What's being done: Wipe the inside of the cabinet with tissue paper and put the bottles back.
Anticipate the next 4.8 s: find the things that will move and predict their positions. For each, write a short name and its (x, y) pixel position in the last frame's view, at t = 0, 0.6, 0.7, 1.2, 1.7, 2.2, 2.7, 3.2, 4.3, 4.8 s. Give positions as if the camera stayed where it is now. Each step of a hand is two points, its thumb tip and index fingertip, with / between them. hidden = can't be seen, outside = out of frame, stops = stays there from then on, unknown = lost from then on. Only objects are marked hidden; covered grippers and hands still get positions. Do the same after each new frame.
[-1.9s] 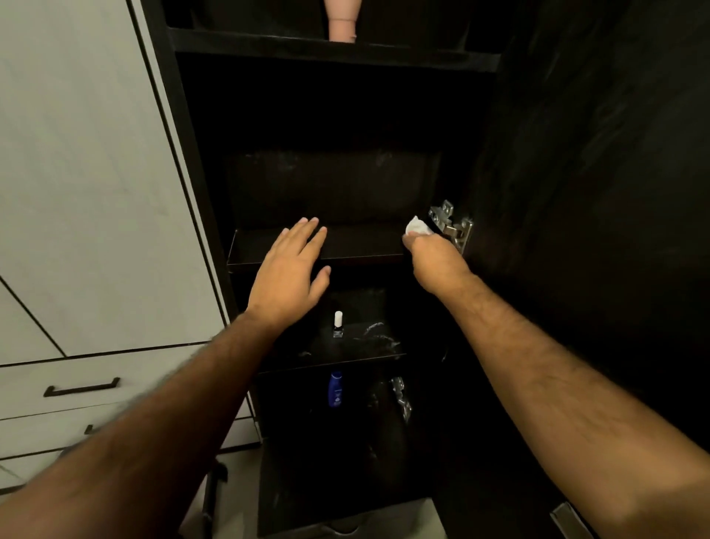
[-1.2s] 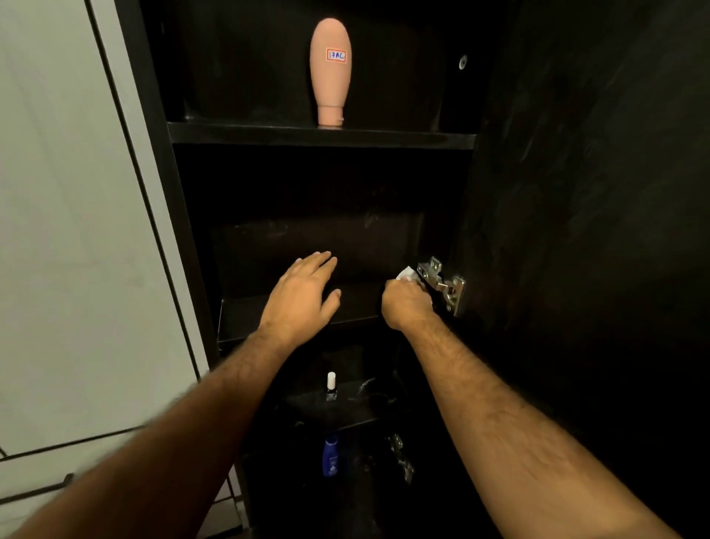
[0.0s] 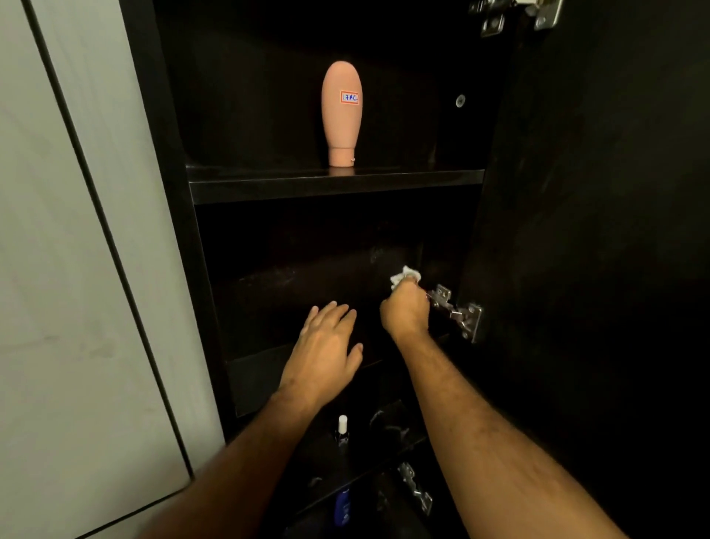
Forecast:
crumpled white tissue paper: (405, 276) (395, 289) (393, 292) (385, 303) (394, 203) (376, 295) (380, 244) (381, 210) (345, 292) (356, 208)
left hand: (362, 336)/(355, 297) (360, 334)/(354, 298) (359, 333)/(354, 298) (361, 333)/(356, 298) (359, 334)/(355, 303) (359, 334)/(352, 304) (361, 335)/(346, 294) (361, 335)/(345, 293) (340, 329)/(312, 283) (303, 331)/(276, 280)
right hand: (398, 302)/(403, 279) (414, 212)/(422, 211) (418, 214)/(418, 205) (394, 297)/(396, 300) (408, 207)/(406, 197) (395, 281)/(387, 289) (391, 245)/(387, 242) (394, 216)/(391, 210) (352, 293)/(352, 294) (368, 209)/(365, 199)

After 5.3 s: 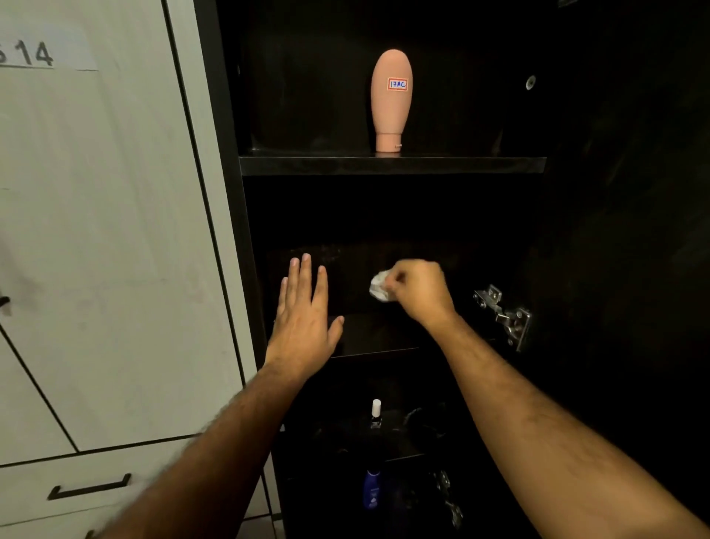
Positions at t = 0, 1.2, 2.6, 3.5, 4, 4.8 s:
crumpled white tissue paper: (380, 286) (353, 198) (340, 301) (306, 308) (294, 302) (274, 291)
left hand: (339, 312)/(318, 262) (331, 335)/(321, 279) (265, 280)/(231, 228) (258, 282)/(221, 233) (257, 283)/(216, 233) (255, 286)/(223, 242)
right hand: (390, 283)/(387, 288) (366, 196)/(365, 189) (350, 294)/(349, 300) (319, 301)/(316, 306) (300, 205)/(295, 199) (277, 296)/(279, 292)

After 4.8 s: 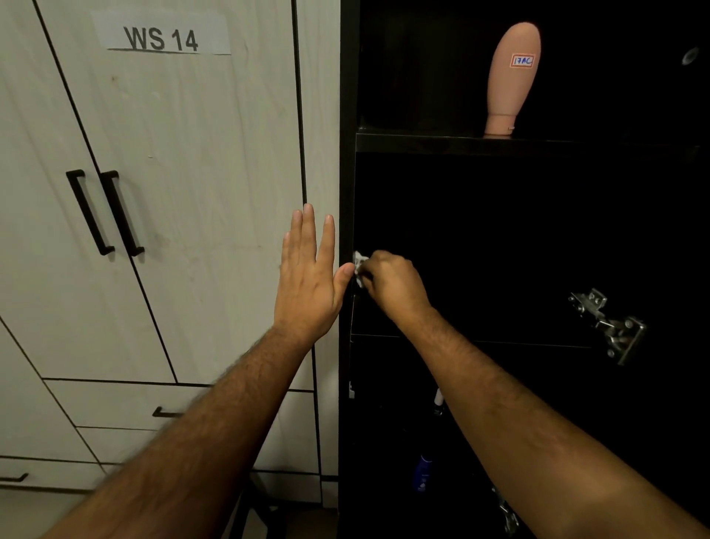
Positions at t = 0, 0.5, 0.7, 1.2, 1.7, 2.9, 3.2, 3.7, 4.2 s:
crumpled white tissue paper: (359, 267) (357, 291) (357, 295) (359, 312) (355, 321) (360, 179) (360, 187) (359, 201) (357, 296)
left hand: (349, 258)/(324, 214) (346, 270)/(319, 228) (339, 276)/(312, 236) (337, 281)/(311, 241) (338, 280)/(309, 239) (334, 242)/(299, 204) (337, 242)/(302, 203) (332, 244)/(298, 204) (345, 254)/(311, 218)
right hand: (362, 271)/(363, 268) (364, 289)/(362, 286) (364, 297)/(360, 289) (363, 312)/(355, 306) (358, 319)/(354, 305) (362, 181)/(364, 166) (371, 176)/(366, 165) (362, 197)/(360, 185) (357, 291)/(357, 289)

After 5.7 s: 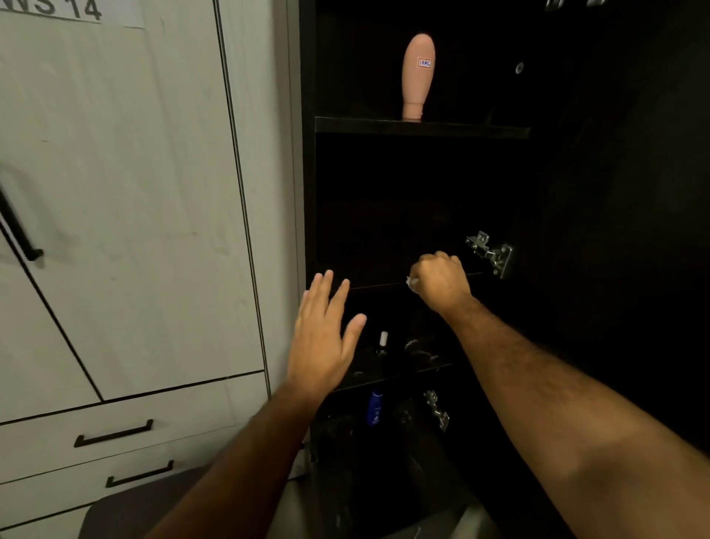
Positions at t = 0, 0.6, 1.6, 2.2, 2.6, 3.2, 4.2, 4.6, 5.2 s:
crumpled white tissue paper: (412, 283) (446, 277) (478, 211) (520, 147) (506, 147) (464, 201) (468, 241) (469, 263) (452, 276)
left hand: (360, 311)/(344, 276) (427, 254)/(412, 232) (440, 242)/(440, 222) (441, 249)/(436, 218) (441, 248)/(428, 210) (439, 249)/(426, 211) (434, 246)/(430, 217) (408, 244)/(409, 221) (402, 252)/(399, 231)
right hand: (414, 279)/(413, 277) (446, 273)/(448, 272) (487, 225)/(489, 219) (501, 173)/(503, 166) (488, 172)/(487, 172) (468, 213)/(465, 211) (468, 244)/(471, 236) (479, 272)/(470, 275) (450, 282)/(445, 278)

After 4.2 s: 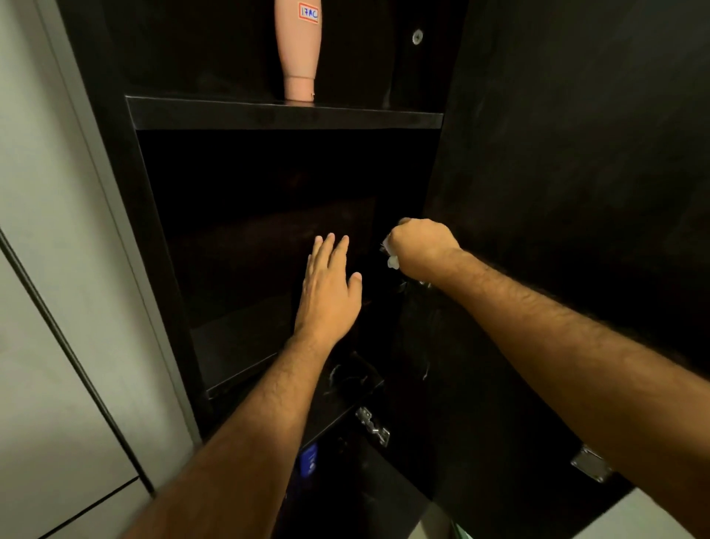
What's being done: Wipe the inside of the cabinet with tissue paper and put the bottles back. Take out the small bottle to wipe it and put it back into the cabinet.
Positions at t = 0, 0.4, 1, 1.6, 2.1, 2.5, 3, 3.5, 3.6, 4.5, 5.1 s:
crumpled white tissue paper: (390, 252) (395, 277) (382, 298) (386, 288) (368, 332) (334, 420) outside outside outside outside outside
left hand: (356, 268)/(342, 231) (326, 274)/(319, 242) (320, 287)/(308, 257) (341, 349)/(336, 330) (349, 367)/(342, 346) (330, 436)/(313, 414) outside outside outside outside outside
right hand: (392, 256)/(391, 244) (408, 285)/(399, 290) (381, 306)/(374, 301) (387, 302)/(383, 293) (372, 346)/(367, 343) (333, 435)/(331, 428) outside outside outside outside outside

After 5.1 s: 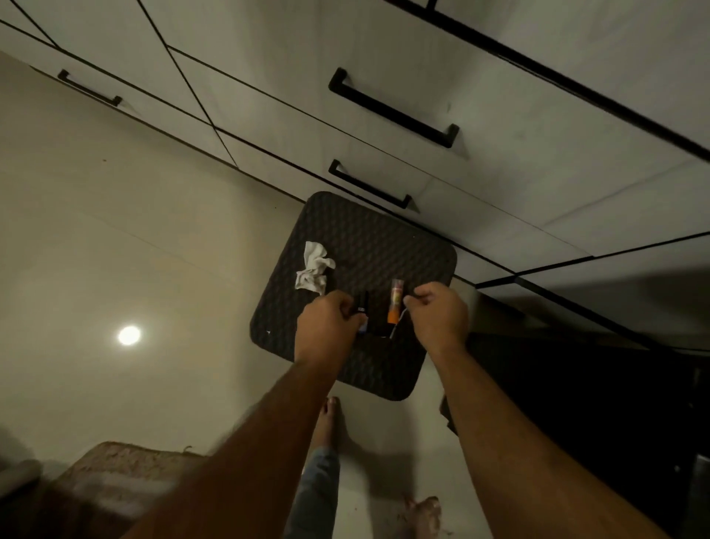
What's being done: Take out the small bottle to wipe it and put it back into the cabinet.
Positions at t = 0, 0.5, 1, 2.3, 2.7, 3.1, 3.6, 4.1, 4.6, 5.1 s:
small nail polish bottle with black cap: (363, 315) (359, 305) (416, 338) hidden hidden hidden hidden hidden hidden hidden
small orange tube: (396, 301) (392, 294) (473, 342) hidden hidden hidden hidden hidden hidden hidden
left hand: (361, 315)/(354, 303) (360, 315)/(353, 300) (434, 358)/(402, 321) unknown
right hand: (409, 299)/(411, 292) (387, 303)/(393, 294) (465, 352)/(464, 338) unknown

